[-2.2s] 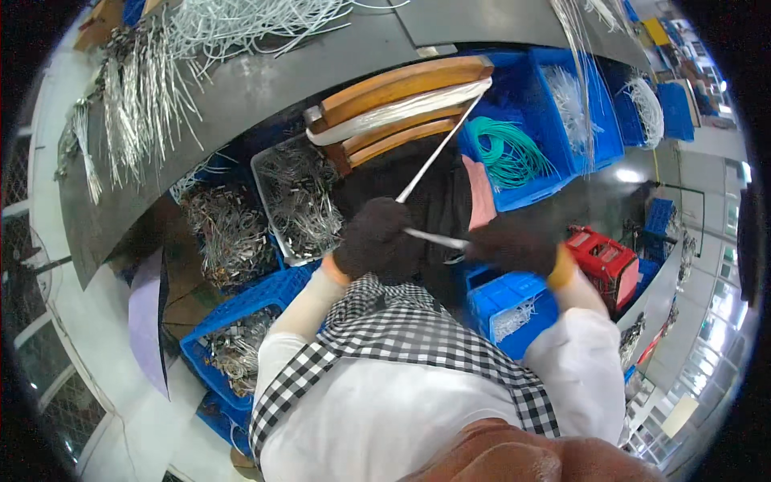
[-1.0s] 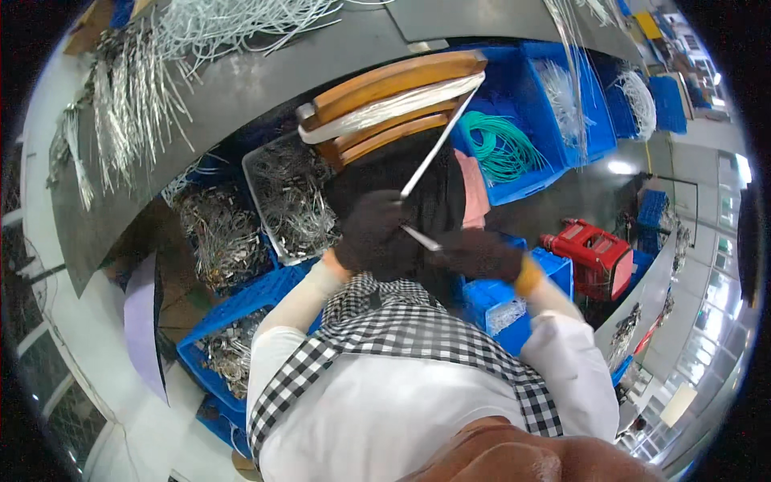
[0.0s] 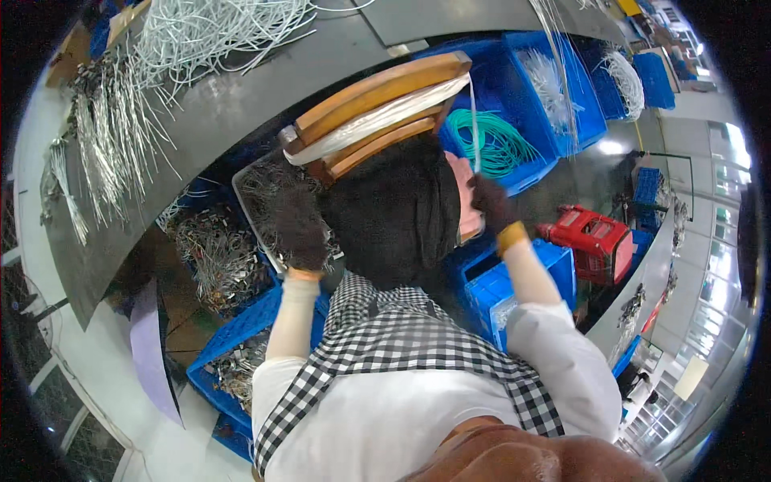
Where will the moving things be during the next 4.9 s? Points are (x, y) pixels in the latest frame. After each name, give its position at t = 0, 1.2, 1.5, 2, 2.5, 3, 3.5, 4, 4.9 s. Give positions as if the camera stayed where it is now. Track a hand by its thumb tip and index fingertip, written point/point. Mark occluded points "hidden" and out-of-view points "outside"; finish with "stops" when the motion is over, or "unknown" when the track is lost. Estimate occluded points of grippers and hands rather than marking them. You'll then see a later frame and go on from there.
white plastic twine: (476, 135) (480, 115) (436, 163) (312, 82) (480, 120) (366, 184) (368, 66) (429, 156) (473, 65)
left hand: (315, 194)/(312, 180) (297, 155)/(290, 143) (411, 246)/(427, 232) (260, 156)/(259, 152) (287, 171)/(286, 160) (344, 223)/(344, 219) (291, 135)/(292, 122) (391, 227)/(403, 206) (293, 127)/(296, 113)
right hand: (472, 191)/(468, 181) (480, 154)/(475, 147) (399, 282)/(399, 276) (427, 38)/(403, 29) (472, 173)/(471, 165) (458, 207)/(448, 199) (466, 32)/(455, 28) (396, 260)/(398, 257) (492, 68)/(494, 66)

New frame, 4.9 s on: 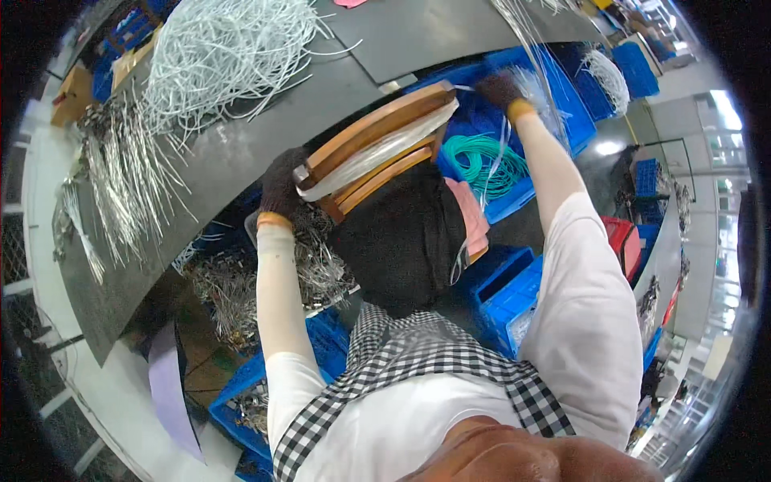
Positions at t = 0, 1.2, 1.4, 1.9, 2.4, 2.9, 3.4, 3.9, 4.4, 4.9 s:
white plastic twine: (460, 89) (440, 109) (450, 138) (376, 211) (322, 195) (442, 101) (409, 184) (351, 203) (419, 87) (418, 164)
left hand: (301, 166)/(303, 153) (282, 177)/(281, 169) (292, 204)/(293, 197) (359, 294)/(371, 283) (275, 240)/(273, 231) (305, 164)/(307, 144) (381, 265)/(390, 243) (265, 248)/(268, 240) (245, 186)/(241, 171) (246, 204)/(245, 196)
right hand: (479, 89)/(480, 87) (454, 77)/(448, 70) (468, 179)/(459, 165) (389, 322)/(386, 319) (388, 189)/(384, 180) (451, 89)/(446, 82) (396, 299)/(395, 289) (450, 181)/(434, 167) (433, 79)/(423, 73) (429, 215)/(424, 201)

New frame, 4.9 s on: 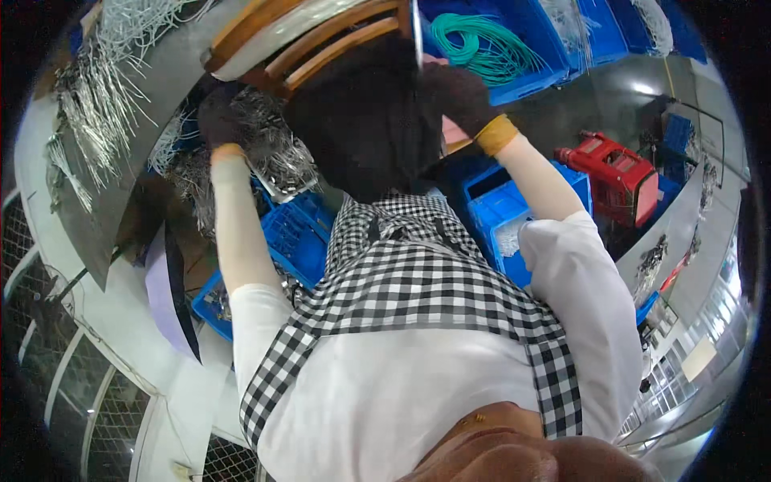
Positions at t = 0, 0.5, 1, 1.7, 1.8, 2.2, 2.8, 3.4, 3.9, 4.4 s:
white plastic twine: (417, 34) (382, 87) (262, 92) (411, 8) (386, 40) (267, 65) outside (309, 82) outside (365, 30)
left hand: (235, 84)/(235, 77) (350, 143)/(341, 120) (258, 133)/(258, 124) (272, 92)/(259, 76) (353, 88)/(354, 64) (237, 114)/(234, 105) (202, 77)/(194, 64) (296, 134)/(296, 118) (204, 72)/(200, 54) (363, 115)/(369, 93)
right hand: (427, 84)/(422, 71) (398, 177)/(391, 164) (295, 46)/(271, 48) (435, 78)/(425, 70) (403, 129)/(394, 121) (338, 7)/(328, 9) outside (394, 100)/(379, 97) outside (377, 162)/(368, 158)

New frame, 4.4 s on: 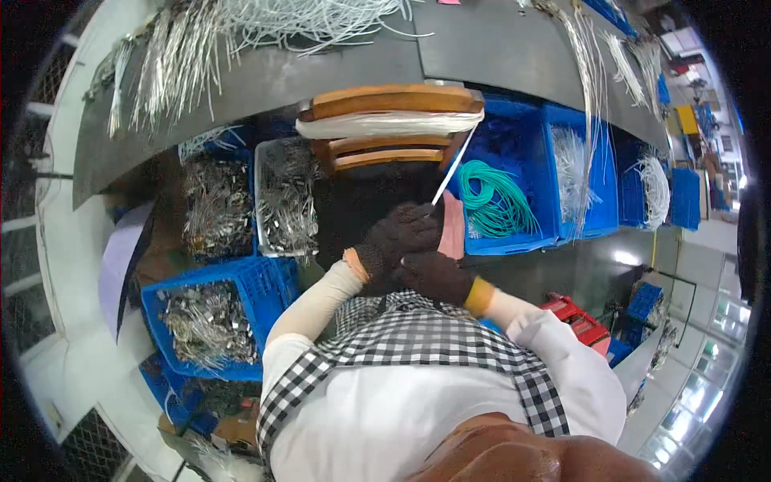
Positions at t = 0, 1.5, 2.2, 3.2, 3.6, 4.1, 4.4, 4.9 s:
white plastic twine: (452, 171) (439, 186) (377, 63) (331, 79) (381, 77) (432, 180) (374, 191) (352, 74)
left hand: (419, 236)/(434, 222) (336, 185)/(338, 174) (297, 117)/(295, 94) (281, 138)/(281, 124) (287, 128)/(284, 109) (397, 215)/(405, 197) (330, 207)/(329, 195) (288, 124)/(291, 113)
right hand: (406, 277)/(399, 271) (421, 267)/(416, 258) (455, 53)/(449, 47) (408, 65)/(404, 63) (455, 72)/(448, 63) (410, 263)/(403, 252) (433, 193)/(424, 184) (426, 46)/(418, 43)

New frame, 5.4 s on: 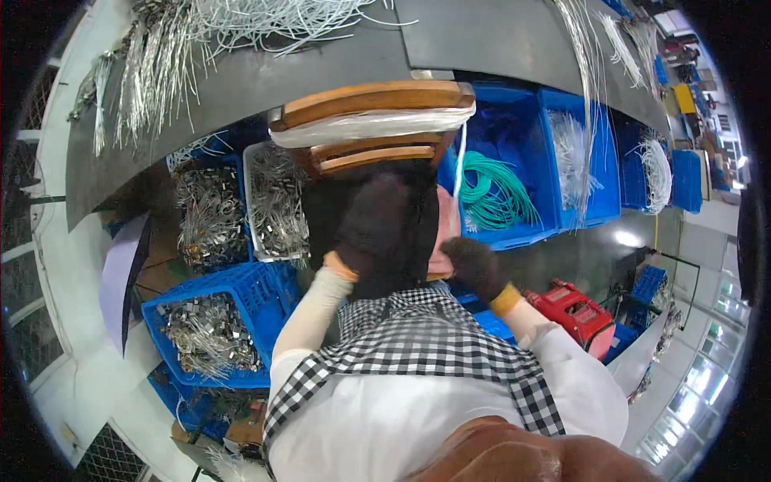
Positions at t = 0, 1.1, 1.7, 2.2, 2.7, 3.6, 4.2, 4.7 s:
white plastic twine: (460, 169) (492, 134) (387, 204) (373, 70) (460, 161) (281, 84) (500, 109) (398, 162)
left hand: (401, 210)/(401, 191) (272, 132)/(273, 117) (326, 212)/(328, 203) (281, 118)/(285, 104) (288, 137)/(282, 128) (268, 141)/(268, 133) (274, 138)/(273, 138) (375, 197)/(381, 186)
right hand: (454, 255)/(449, 249) (507, 166)/(504, 162) (467, 210)/(455, 205) (473, 63)/(459, 55) (450, 241)/(445, 223) (350, 28)/(340, 29) (519, 134)/(515, 130) (425, 230)/(419, 221)

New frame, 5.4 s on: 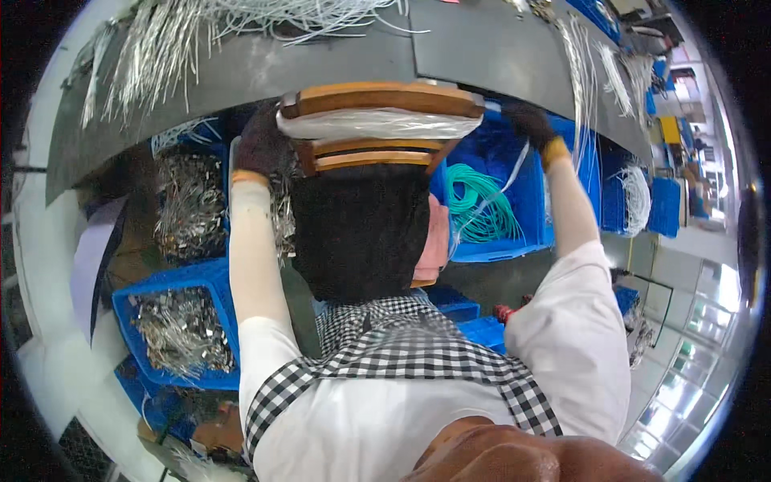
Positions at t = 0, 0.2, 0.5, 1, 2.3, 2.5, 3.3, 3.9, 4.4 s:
white plastic twine: (488, 106) (484, 157) (448, 168) (335, 60) (346, 55) (441, 86) (367, 156) (505, 126) (432, 192)
left hand: (288, 121)/(290, 102) (290, 160)/(281, 144) (403, 220)/(413, 203) (266, 126)/(264, 118) (272, 110)/(276, 96) (283, 119)/(289, 104) (275, 182)/(277, 178) (283, 108)/(287, 88) (413, 259)/(426, 243)
right hand: (504, 116)/(501, 112) (493, 207)/(486, 202) (406, 284)/(396, 273) (449, 38)/(443, 41) (437, 34)/(428, 28) (492, 95)/(490, 90) (476, 152)/(474, 146) (529, 151)/(525, 145) (427, 293)/(418, 287)

